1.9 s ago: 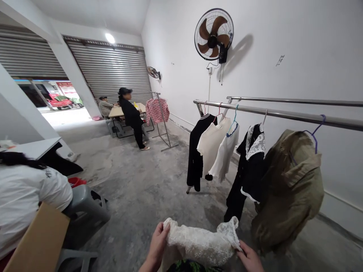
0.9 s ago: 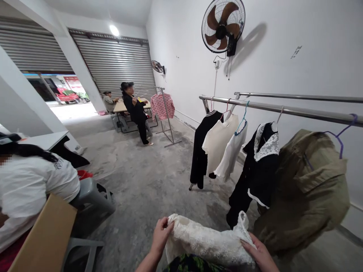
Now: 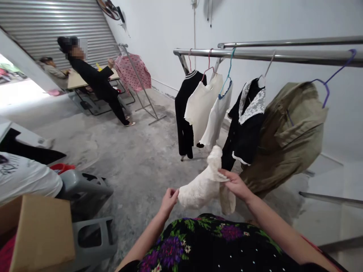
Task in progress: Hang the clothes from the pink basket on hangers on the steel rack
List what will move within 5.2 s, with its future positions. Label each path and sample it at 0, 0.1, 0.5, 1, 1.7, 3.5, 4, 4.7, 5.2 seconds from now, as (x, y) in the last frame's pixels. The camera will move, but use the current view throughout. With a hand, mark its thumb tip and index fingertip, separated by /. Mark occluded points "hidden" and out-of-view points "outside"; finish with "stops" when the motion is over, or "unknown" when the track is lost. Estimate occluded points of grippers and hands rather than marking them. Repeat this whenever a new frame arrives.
white lace top: (205, 189) (203, 181) (206, 179) (199, 189) (209, 190) hidden (229, 200) (208, 194) (212, 202)
white wire hanger: hidden hidden hidden hidden hidden hidden outside (240, 195) (230, 193)
left hand: (179, 189)/(177, 193) (189, 183)/(194, 187) (202, 180)/(204, 176) (196, 181)/(200, 180) (206, 190)/(203, 176) unknown
right hand: (219, 182)/(214, 177) (210, 193)/(203, 196) (206, 208)/(198, 204) (213, 188)/(209, 186) (210, 188)/(207, 188) unknown

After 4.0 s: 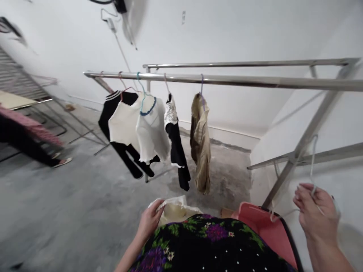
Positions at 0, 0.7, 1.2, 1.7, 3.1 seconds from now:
white lace top: (175, 211) (151, 216) (143, 227) (119, 224) (142, 226)
white wire hanger: (314, 189) (167, 207) (155, 212) (144, 186) (131, 203)
left hand: (163, 205)/(165, 204) (145, 203)/(149, 194) (149, 207)/(151, 197) (111, 199)/(111, 198) (115, 225)/(120, 221)
right hand: (301, 186)/(305, 184) (175, 206)/(177, 208) (164, 200)/(164, 202) (190, 191)/(188, 192) (162, 220)/(160, 223)

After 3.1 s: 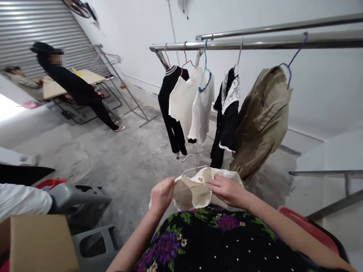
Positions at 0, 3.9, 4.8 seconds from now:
white lace top: (196, 190) (231, 72) (231, 72)
white wire hanger: (194, 169) (344, 78) (344, 78)
left hand: (174, 182)/(175, 181) (201, 174)/(200, 173) (151, 93)/(149, 88)
right hand: (214, 192)/(211, 193) (266, 138)/(261, 128) unknown

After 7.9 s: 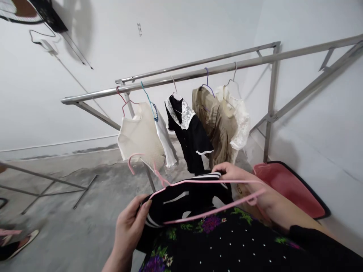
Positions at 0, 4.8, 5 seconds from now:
cream knit top: (139, 138) (133, 192) (139, 230)
red hanger: (126, 103) (123, 158) (143, 182)
left hand: (150, 203)/(153, 200) (98, 196)/(99, 199) (99, 229)/(105, 229)

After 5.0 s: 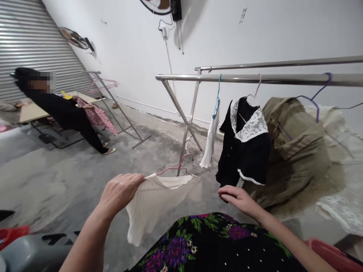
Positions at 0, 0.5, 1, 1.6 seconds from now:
cream knit top: (159, 200) (204, 206) (288, 229) (232, 207)
red hanger: (179, 168) (238, 190) (262, 199) (285, 220)
left hand: (139, 181)/(142, 183) (190, 193)/(191, 192) (227, 182)/(225, 173) (232, 188)/(235, 195)
right hand: (222, 198)/(217, 197) (231, 192)/(217, 189) (259, 196)/(249, 189) (323, 219)/(298, 220)

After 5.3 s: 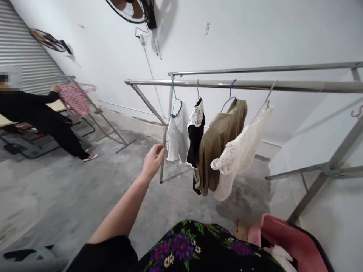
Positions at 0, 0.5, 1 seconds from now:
white top with blue collar: (178, 134) (176, 134) (162, 144)
blue hanger: (176, 100) (172, 98) (137, 121)
left hand: (165, 150)/(164, 148) (171, 116)/(172, 117) (152, 142)/(156, 144)

